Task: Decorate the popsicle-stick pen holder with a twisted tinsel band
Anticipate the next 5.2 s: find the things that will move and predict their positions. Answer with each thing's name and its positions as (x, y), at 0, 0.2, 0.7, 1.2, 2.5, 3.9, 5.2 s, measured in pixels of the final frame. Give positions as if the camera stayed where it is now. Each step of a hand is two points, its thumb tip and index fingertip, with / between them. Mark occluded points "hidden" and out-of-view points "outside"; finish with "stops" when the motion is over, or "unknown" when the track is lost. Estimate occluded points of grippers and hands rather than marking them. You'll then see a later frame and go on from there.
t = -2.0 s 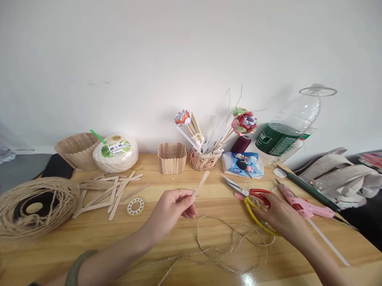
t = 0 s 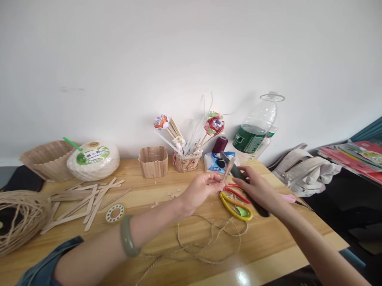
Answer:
wooden popsicle stick: (227, 171) (226, 178) (210, 177) (189, 158) (196, 166) (171, 178) (162, 171)
dark green utility knife: (244, 183) (225, 205) (207, 204) (198, 183) (200, 189) (146, 211) (183, 180)
small round white lid: (252, 167) (252, 167) (252, 167) (246, 175) (242, 178) stops
pink hot glue gun: (286, 199) (286, 199) (286, 199) (286, 199) (268, 201) (260, 198) (260, 198)
left hand: (227, 184)/(224, 186) (234, 189)/(227, 193) (212, 187)/(208, 192) (195, 170)/(191, 174) (199, 180)/(196, 183) (173, 193)/(178, 198) (164, 183)/(165, 186)
right hand: (234, 178)/(233, 171) (217, 198)/(215, 194) (225, 181)/(228, 180) (245, 175)/(249, 175) (277, 203)/(268, 193) (173, 191)/(171, 192) (188, 184)/(187, 181)

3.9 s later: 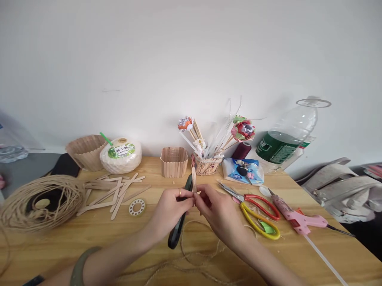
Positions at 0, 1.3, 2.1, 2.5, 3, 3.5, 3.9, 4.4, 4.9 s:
wooden popsicle stick: (194, 182) (186, 174) (191, 177) (190, 178) (188, 177) (188, 177) (189, 176) (195, 192) (193, 193)
dark green utility knife: (180, 214) (218, 189) (211, 195) (211, 194) (211, 191) (213, 188) (216, 194) (215, 200) (226, 183)
left hand: (196, 197)/(201, 204) (187, 186)/(188, 189) (188, 195)/(195, 195) (190, 194)/(194, 199) (188, 191)/(191, 199) (189, 188)/(193, 198) (187, 188)/(191, 195) (195, 207)/(194, 205) (194, 199)/(195, 202)
right hand: (196, 195)/(193, 196) (211, 190)/(210, 187) (200, 198)/(199, 183) (201, 196)/(201, 186) (201, 191)/(204, 183) (203, 189)/(206, 181) (202, 188)/(203, 192) (201, 194)/(197, 195) (211, 181)/(218, 189)

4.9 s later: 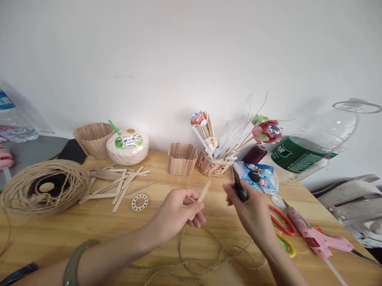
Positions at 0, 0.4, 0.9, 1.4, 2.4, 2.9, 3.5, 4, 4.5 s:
wooden popsicle stick: (202, 195) (202, 186) (205, 188) (204, 186) (204, 189) (204, 185) (205, 187) (203, 197) (207, 191)
dark green utility knife: (241, 189) (223, 203) (221, 204) (223, 201) (246, 185) (221, 204) (221, 205) (236, 194) (225, 205)
right hand: (224, 185)/(229, 195) (212, 202)/(221, 204) (210, 204)/(222, 207) (211, 200)/(225, 203) (237, 183)/(245, 191) (206, 201)/(222, 206) (205, 202)/(221, 206) (219, 192)/(234, 198) (211, 203)/(225, 207)

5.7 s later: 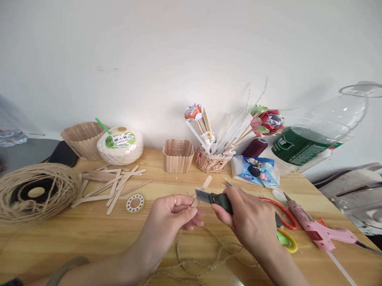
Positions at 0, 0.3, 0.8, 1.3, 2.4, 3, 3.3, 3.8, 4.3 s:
wooden popsicle stick: (202, 189) (201, 190) (204, 197) (211, 210) (125, 174) hidden hidden hidden hidden
dark green utility knife: (229, 204) (220, 207) (242, 190) (244, 200) (200, 244) (211, 227) (237, 207) (244, 213) outside
length of jute twine: (200, 262) (200, 262) (200, 262) (200, 262) (200, 262) (173, 258) (191, 265) (195, 264) (198, 194)
left hand: (200, 205)/(200, 207) (200, 207)/(202, 210) (202, 211)/(202, 214) (207, 219)/(207, 223) (122, 176)/(127, 173) outside/(140, 277) (154, 260)/(177, 248) (168, 248)/(172, 256) (176, 190)/(178, 190)
right hand: (213, 202)/(228, 204) (204, 209)/(222, 209) (227, 187)/(242, 193) (220, 191)/(221, 199) (200, 243)/(196, 245) (208, 225)/(206, 233) (226, 201)/(227, 199) (221, 200)/(223, 184) (221, 205)/(217, 222)

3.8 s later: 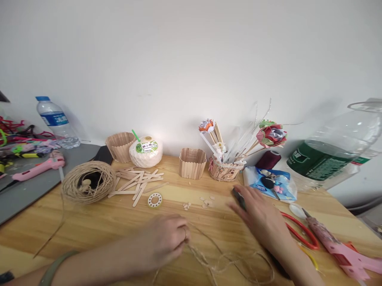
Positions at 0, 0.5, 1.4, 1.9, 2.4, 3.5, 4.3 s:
dark green utility knife: (251, 214) (251, 224) stops
length of jute twine: (206, 258) (210, 195) (216, 253) outside (235, 285) outside (244, 247)
left hand: (182, 239)/(186, 248) (191, 187)/(193, 188) (136, 199)/(132, 210) (191, 267)/(196, 278) (179, 220)/(175, 232) (176, 204)/(183, 205) (176, 190)/(182, 193)
right hand: (231, 206)/(233, 191) (229, 203)/(226, 219) unknown

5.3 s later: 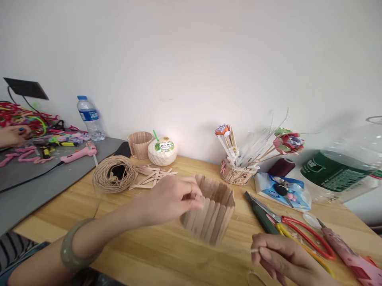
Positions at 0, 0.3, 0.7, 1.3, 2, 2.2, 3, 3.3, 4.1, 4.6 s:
length of jute twine: (255, 251) (250, 243) (226, 216) (217, 193) (218, 193) (217, 194) (220, 200) (220, 201) (230, 196) (234, 197)
popsicle-stick pen holder: (209, 211) (213, 241) (213, 230) (210, 218) (206, 213) (207, 214) (209, 217) (208, 216) (209, 206) (212, 209)
left hand: (203, 201)/(201, 204) (208, 222)/(207, 225) (208, 207)/(212, 208) (207, 194)/(210, 198) (208, 191)/(202, 199) (207, 199)/(209, 198) (208, 205)/(212, 200) (207, 196)/(208, 201) (203, 189)/(203, 195) (199, 190)/(200, 194)
right hand: (254, 246)/(252, 267) (254, 241)/(247, 258) (229, 216)/(220, 223) (219, 188)/(216, 199) (221, 192)/(223, 197) (218, 194)/(219, 198) (221, 199)/(226, 208) (221, 200)/(227, 208) (233, 193)/(233, 198) (237, 192)/(237, 197)

